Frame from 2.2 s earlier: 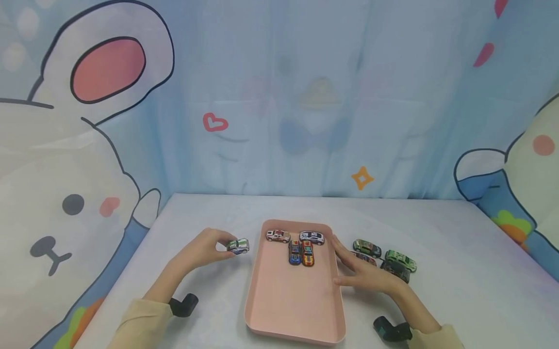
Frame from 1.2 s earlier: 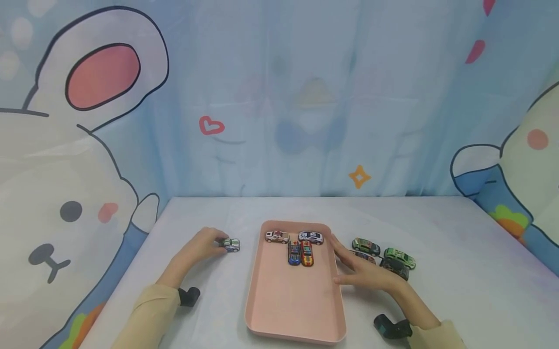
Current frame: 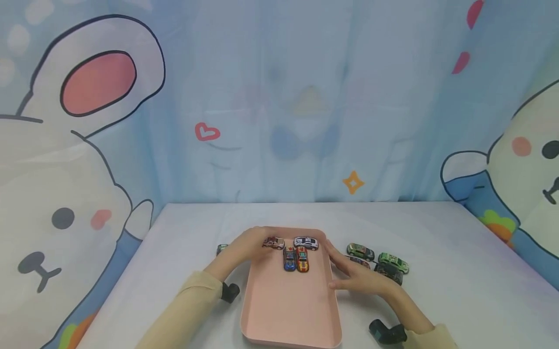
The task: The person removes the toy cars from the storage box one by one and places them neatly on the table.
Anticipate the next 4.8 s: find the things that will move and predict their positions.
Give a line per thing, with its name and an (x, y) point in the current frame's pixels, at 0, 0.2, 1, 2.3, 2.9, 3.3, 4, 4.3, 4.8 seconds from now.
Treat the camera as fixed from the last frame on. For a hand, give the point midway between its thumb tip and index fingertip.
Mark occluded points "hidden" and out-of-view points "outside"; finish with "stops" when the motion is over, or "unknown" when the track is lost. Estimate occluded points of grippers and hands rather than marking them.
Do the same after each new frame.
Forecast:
white and red toy car: (273, 243) (274, 244) (275, 243) (272, 242) (234, 263) (223, 273) stops
left hand: (294, 239) (291, 240) (291, 239) (287, 240) (253, 261) (241, 271) (241, 267) (243, 265) (283, 238)

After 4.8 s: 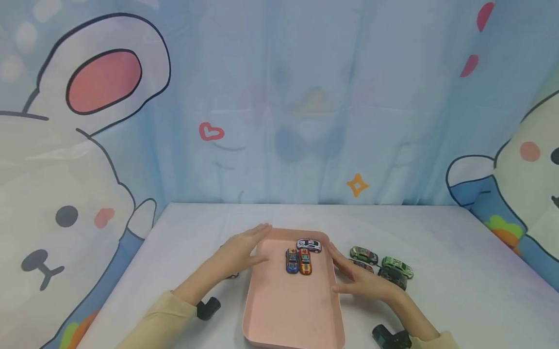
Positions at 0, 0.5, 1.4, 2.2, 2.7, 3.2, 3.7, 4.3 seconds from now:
blue toy car: (292, 261) (293, 262) (292, 269) (296, 300) (297, 302) (300, 289) (285, 266) (241, 270)
left hand: (286, 240) (311, 251) (305, 262) (311, 285) (306, 290) (306, 282) (292, 262) (251, 269)

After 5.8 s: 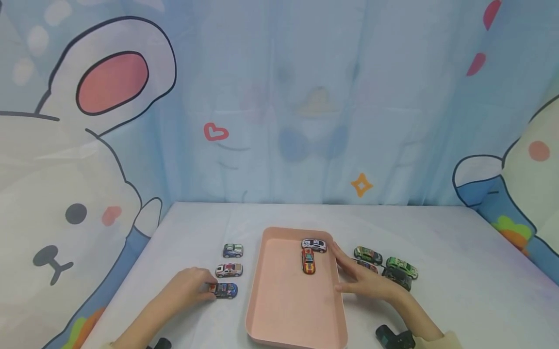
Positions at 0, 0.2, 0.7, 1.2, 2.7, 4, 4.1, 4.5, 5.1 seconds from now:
orange toy car: (308, 261) (308, 261) (308, 261) (308, 261) (310, 260) (310, 256) (310, 254) (298, 248) (262, 242)
left hand: (234, 288) (235, 288) (261, 253) (317, 251) (325, 262) (324, 260) (324, 257) (316, 247) (279, 241)

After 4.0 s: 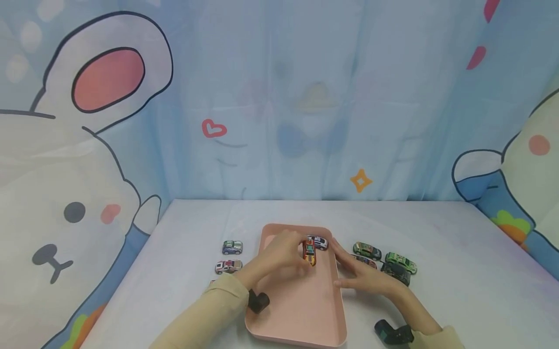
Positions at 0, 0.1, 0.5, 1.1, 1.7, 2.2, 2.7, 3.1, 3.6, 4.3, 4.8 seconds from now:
orange toy car: (309, 253) (309, 251) (297, 245) (261, 240) (221, 257) (199, 266) (201, 273) stops
left hand: (323, 256) (323, 253) (315, 243) (279, 238) (239, 255) (217, 264) (221, 272) (220, 270) (276, 224) (325, 240) (340, 242)

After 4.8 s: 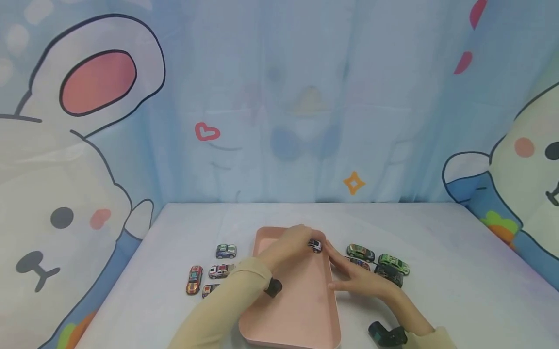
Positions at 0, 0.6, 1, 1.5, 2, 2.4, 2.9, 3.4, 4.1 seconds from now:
white and black toy car: (313, 245) (313, 245) (312, 246) (310, 246) (307, 250) (272, 263) (225, 275) (200, 299) (202, 312)
left hand: (334, 244) (332, 243) (329, 242) (326, 244) (327, 245) (291, 262) (248, 273) (223, 299) (222, 312)

